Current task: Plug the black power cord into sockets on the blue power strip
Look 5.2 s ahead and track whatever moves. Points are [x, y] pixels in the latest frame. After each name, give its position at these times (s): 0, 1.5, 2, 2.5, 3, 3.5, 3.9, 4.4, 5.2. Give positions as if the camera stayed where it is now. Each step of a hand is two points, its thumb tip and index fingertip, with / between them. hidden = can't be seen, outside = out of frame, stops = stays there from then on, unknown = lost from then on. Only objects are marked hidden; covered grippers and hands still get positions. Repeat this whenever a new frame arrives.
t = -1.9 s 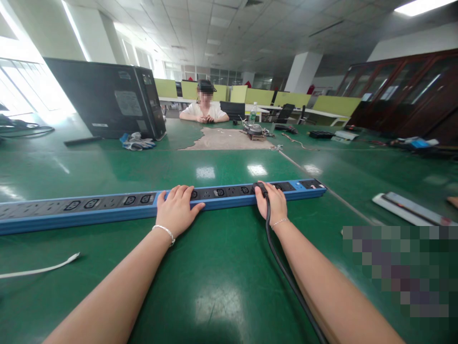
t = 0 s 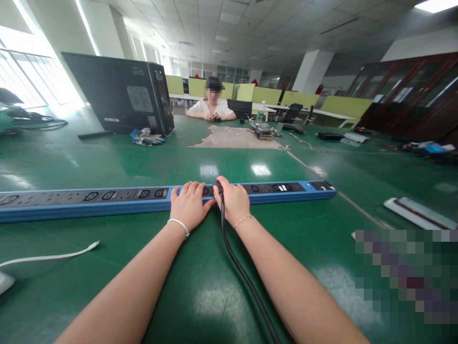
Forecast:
black power cord with plug: [226, 243] [216, 244] [217, 245] [215, 245] [215, 245] [215, 243] [207, 240] [160, 245] [160, 247]
left hand: [213, 200]/[205, 185] [212, 199]/[206, 185] [213, 199]/[206, 185] [220, 204]/[225, 185] [221, 193]/[224, 186] [221, 192]/[224, 185] [205, 181]/[204, 170] [177, 191]/[178, 181] [178, 191]/[179, 182]
right hand: [216, 186]/[217, 180] [215, 192]/[217, 183] [216, 194]/[217, 181] [222, 196]/[217, 182] [226, 193]/[220, 184] stops

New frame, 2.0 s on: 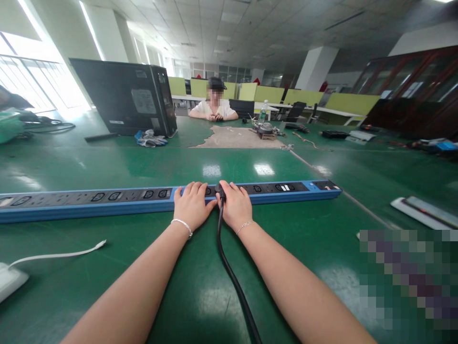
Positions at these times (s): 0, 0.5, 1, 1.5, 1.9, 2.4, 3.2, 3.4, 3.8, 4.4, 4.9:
black power cord with plug: [220, 245] [218, 245] [218, 245] [218, 242] [210, 240] [164, 245] [164, 247] [165, 247] [168, 249] stops
left hand: [215, 199]/[208, 185] [222, 204]/[227, 186] [223, 193]/[226, 186] [223, 192]/[225, 186] [207, 181]/[206, 170] [179, 192]/[181, 182] [181, 192]/[181, 183] [181, 193]/[181, 185] [181, 196]/[184, 185] [184, 195]/[184, 183] [179, 193]/[180, 181]
right hand: [218, 194]/[219, 182] [224, 197]/[219, 182] [228, 193]/[222, 185] stops

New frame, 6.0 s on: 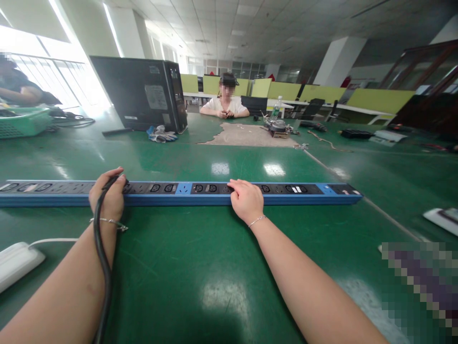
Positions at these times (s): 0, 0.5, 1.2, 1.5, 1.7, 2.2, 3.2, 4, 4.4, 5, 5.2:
black power cord with plug: [99, 243] [106, 243] [109, 245] [113, 244] [109, 246] [111, 242] [93, 237] [156, 242] [156, 241] [161, 243] [163, 244]
left hand: [125, 178]/[121, 168] [136, 178]/[135, 171] [142, 181]/[144, 173] [141, 185]/[140, 175] [143, 183]/[144, 178] [143, 185]/[143, 178] [118, 173]/[116, 164] [183, 186]/[179, 176] [183, 187]/[181, 178] [187, 189]/[186, 182] [186, 190]/[185, 181]

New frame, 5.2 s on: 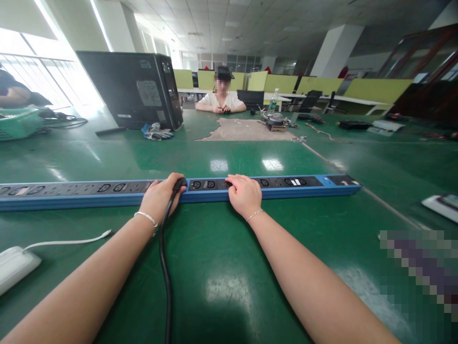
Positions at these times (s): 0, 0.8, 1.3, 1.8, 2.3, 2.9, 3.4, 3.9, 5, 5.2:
black power cord with plug: [162, 243] [162, 241] [150, 237] [195, 245] [255, 234] [240, 235] [244, 235] [231, 236] [221, 238] [221, 237]
left hand: [184, 187]/[181, 179] [182, 187]/[181, 179] [168, 176]/[162, 167] [193, 195]/[193, 184] [212, 216]/[215, 202] [212, 214]/[214, 207] stops
right hand: [233, 187]/[224, 181] [233, 187]/[224, 181] [233, 187]/[224, 181] [196, 211]/[188, 195] [240, 172]/[233, 170] [228, 178]/[225, 173] [232, 175]/[229, 173] [230, 177]/[227, 175] [220, 184]/[220, 180] [221, 184]/[220, 179]

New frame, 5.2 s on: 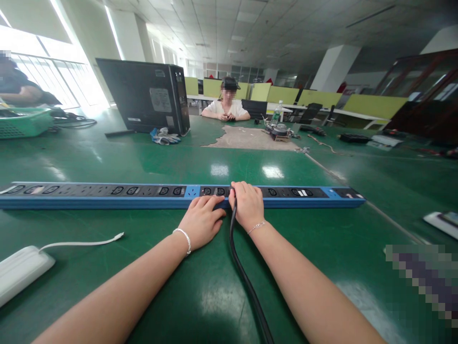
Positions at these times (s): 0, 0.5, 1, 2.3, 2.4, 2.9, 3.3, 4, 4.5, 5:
black power cord with plug: [232, 245] [232, 245] [240, 242] [305, 247] [304, 248] [295, 253] [296, 255] [295, 251] [307, 253] [350, 259]
left hand: [221, 220]/[225, 217] [221, 219]/[224, 216] [221, 219]/[224, 215] [221, 218]/[222, 215] [220, 218]/[222, 215] [221, 217]/[228, 206] [235, 212]/[237, 195] [236, 212]/[243, 195] stops
right hand: [233, 192]/[231, 187] [232, 191]/[232, 185] [245, 181]/[242, 175] [288, 185]/[287, 185] [288, 187]/[287, 186] [288, 194]/[286, 189] [288, 193]/[287, 187] [285, 191]/[284, 185] [292, 187]/[288, 185] [333, 184]/[332, 187]

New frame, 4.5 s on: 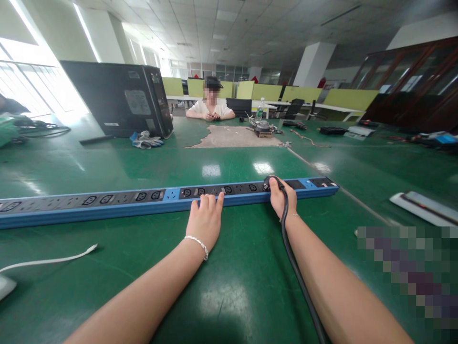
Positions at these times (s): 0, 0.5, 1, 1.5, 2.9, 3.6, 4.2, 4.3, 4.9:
black power cord with plug: [286, 243] [326, 243] [325, 244] [315, 244] [320, 243] [339, 246] [338, 245] [336, 245] [333, 247]
right hand: [270, 181]/[267, 179] [307, 175]/[308, 177] [305, 177]/[307, 179] [298, 179]/[301, 179] [305, 179]/[307, 184] [322, 178]/[323, 180] [318, 180]/[321, 182] [316, 181]/[319, 183] [313, 184]/[316, 186]

